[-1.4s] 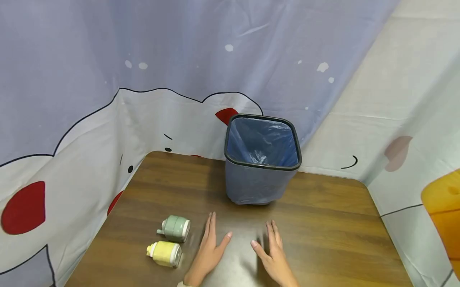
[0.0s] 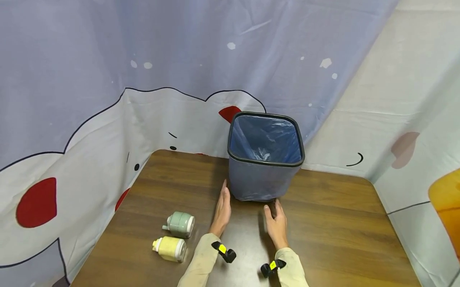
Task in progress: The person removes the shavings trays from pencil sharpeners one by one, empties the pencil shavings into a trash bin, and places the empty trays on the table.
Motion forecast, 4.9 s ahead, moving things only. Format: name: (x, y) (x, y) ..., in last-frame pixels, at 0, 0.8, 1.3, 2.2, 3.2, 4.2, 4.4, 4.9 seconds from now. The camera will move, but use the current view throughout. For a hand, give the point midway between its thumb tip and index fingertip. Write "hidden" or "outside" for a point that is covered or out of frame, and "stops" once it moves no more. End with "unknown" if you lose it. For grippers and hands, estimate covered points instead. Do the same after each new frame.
gray trash bin with blue liner: (264, 157) (264, 157) (264, 159) (265, 174) (266, 185) stops
left hand: (224, 183) (225, 179) (225, 181) (222, 201) (221, 213) (219, 215) (215, 215) (203, 222)
right hand: (268, 200) (271, 191) (270, 193) (272, 210) (272, 223) (276, 229) (275, 232) (249, 237)

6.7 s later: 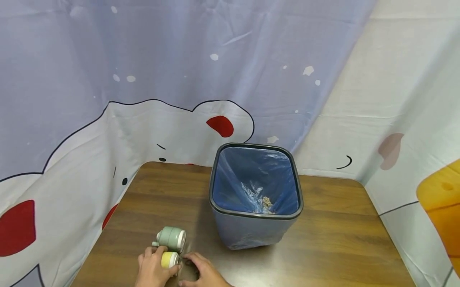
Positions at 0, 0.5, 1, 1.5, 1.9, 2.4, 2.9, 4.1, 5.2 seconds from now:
clear yellowish shavings tray: (180, 266) (180, 266) (182, 267) (182, 267) (182, 267) (183, 267) (183, 267) (185, 266) (189, 271)

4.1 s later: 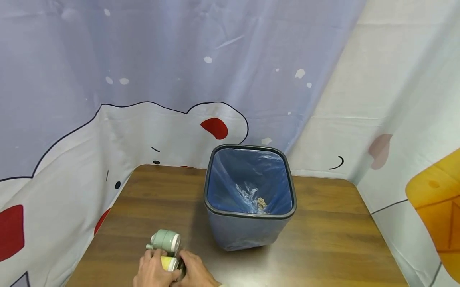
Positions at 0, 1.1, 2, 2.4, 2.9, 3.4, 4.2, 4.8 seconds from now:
clear yellowish shavings tray: (180, 269) (184, 274) (188, 274) (189, 274) (188, 274) (192, 274) (199, 277) (205, 276)
left hand: (170, 261) (175, 262) (178, 261) (177, 262) (173, 262) (168, 263) (168, 260) (165, 249)
right hand: (172, 270) (177, 271) (182, 271) (183, 270) (186, 271) (195, 269) (204, 274) (210, 271)

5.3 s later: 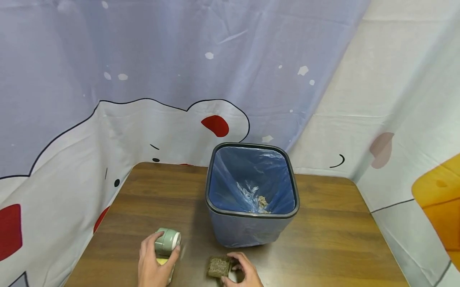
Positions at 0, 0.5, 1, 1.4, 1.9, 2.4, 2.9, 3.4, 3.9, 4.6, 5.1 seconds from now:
clear yellowish shavings tray: (219, 267) (230, 263) (239, 261) (240, 261) (241, 262) (246, 260) (247, 259) (247, 259) (248, 258) (253, 256) (257, 256)
left hand: (170, 237) (183, 220) (197, 204) (204, 197) (207, 188) (210, 184) stops
right hand: (223, 261) (235, 258) (242, 257) (244, 258) (245, 258) (250, 256) (251, 256) (252, 256) (253, 255) (259, 253) (262, 253)

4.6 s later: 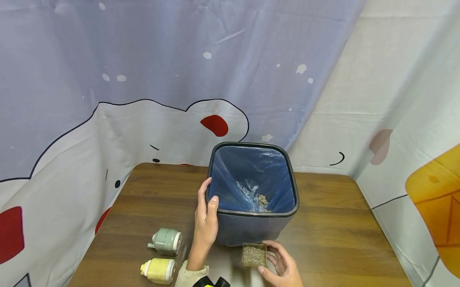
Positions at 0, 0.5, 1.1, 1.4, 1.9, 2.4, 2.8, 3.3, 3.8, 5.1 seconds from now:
clear yellowish shavings tray: (254, 255) (257, 254) (263, 253) (264, 253) (268, 252) (272, 255) (272, 257) (272, 248) (272, 238) (273, 220)
right hand: (259, 252) (263, 251) (267, 252) (269, 251) (274, 250) (277, 252) (278, 255) (278, 247) (277, 239) (280, 218)

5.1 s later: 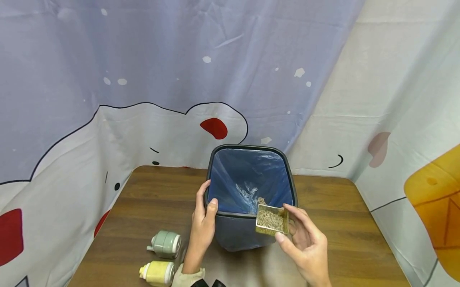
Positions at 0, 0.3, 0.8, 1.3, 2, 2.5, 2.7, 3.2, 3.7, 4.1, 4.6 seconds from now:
clear yellowish shavings tray: (272, 221) (271, 213) (271, 205) (271, 200) (269, 197) (269, 194) stops
right hand: (278, 219) (278, 213) (276, 206) (273, 200) (265, 197) stops

